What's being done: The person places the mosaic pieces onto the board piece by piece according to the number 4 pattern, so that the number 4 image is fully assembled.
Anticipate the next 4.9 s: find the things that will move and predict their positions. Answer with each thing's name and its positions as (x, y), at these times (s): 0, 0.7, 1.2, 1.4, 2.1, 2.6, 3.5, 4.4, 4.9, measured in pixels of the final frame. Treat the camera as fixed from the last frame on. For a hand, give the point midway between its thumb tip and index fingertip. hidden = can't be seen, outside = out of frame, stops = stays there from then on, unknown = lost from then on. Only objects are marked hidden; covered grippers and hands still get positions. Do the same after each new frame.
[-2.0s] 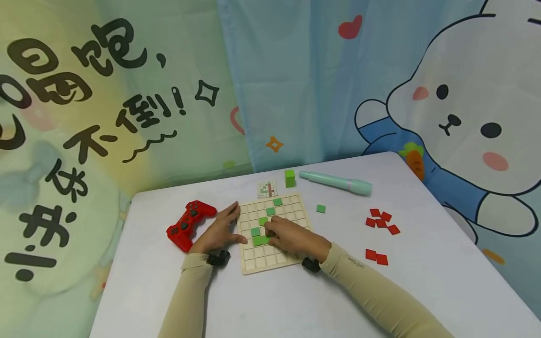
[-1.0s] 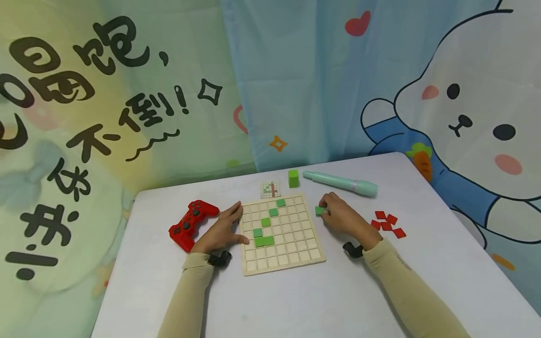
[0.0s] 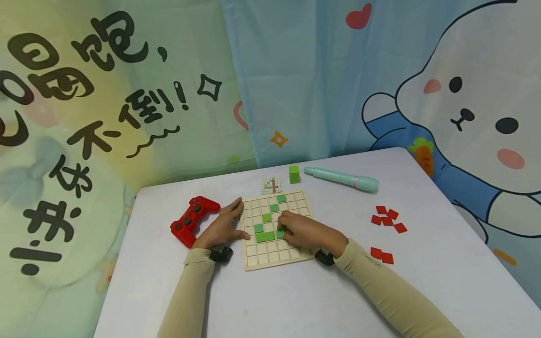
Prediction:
red square tile: (401, 228) (401, 228) (401, 228) (401, 228) (401, 228) (391, 218) (286, 209) stops
right hand: (288, 231) (285, 233) (349, 201) (393, 199) (403, 227) (392, 218) (291, 208) (346, 203) (398, 244)

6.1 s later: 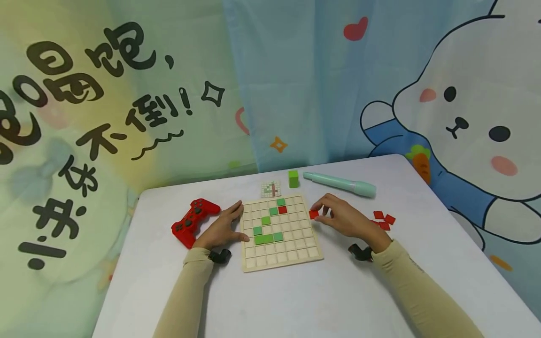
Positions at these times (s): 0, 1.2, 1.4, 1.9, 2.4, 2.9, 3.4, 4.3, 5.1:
red square tile: (314, 214) (284, 217) stops
red square tile: (373, 257) (373, 257) (373, 257) (373, 255) (340, 232) (289, 224) stops
right hand: (319, 215) (323, 213) (361, 226) (376, 255) (346, 233) (294, 225) (292, 227) (293, 228) (400, 209)

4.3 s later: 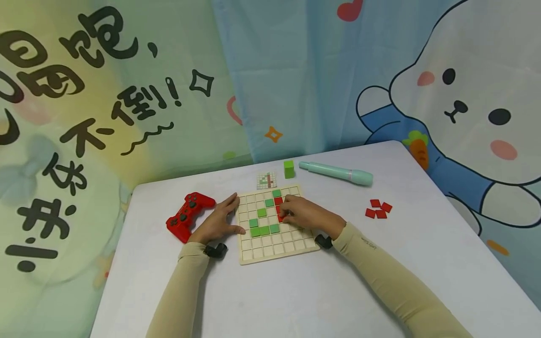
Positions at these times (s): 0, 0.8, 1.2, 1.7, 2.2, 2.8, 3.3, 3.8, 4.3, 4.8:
red square tile: (386, 207) (386, 207) (386, 206) (380, 202) (311, 218) (285, 226) stops
right hand: (289, 220) (397, 198) (391, 207) (384, 203) (318, 219) (291, 227) (290, 227) (329, 210) (390, 208) (382, 215)

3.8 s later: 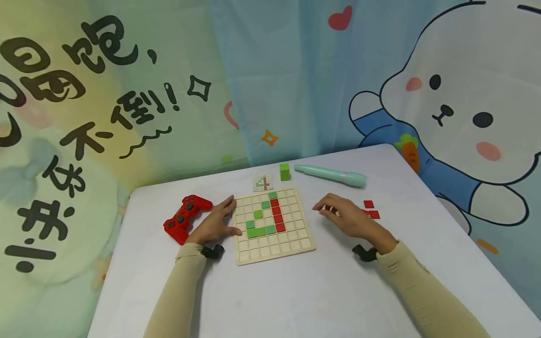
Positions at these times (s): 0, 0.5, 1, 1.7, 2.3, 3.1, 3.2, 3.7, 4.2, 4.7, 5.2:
red square tile: (374, 214) (374, 214) (373, 215) (297, 232) (281, 235) stops
red square tile: (363, 213) (363, 213) (363, 213) (363, 213) (363, 213) (363, 213) (363, 213) (351, 214) (290, 243) (283, 246) (284, 246)
right hand: (323, 210) (383, 208) (375, 215) (302, 233) (288, 239) (366, 210) (366, 212) (351, 215) (296, 245) (288, 248) (348, 199)

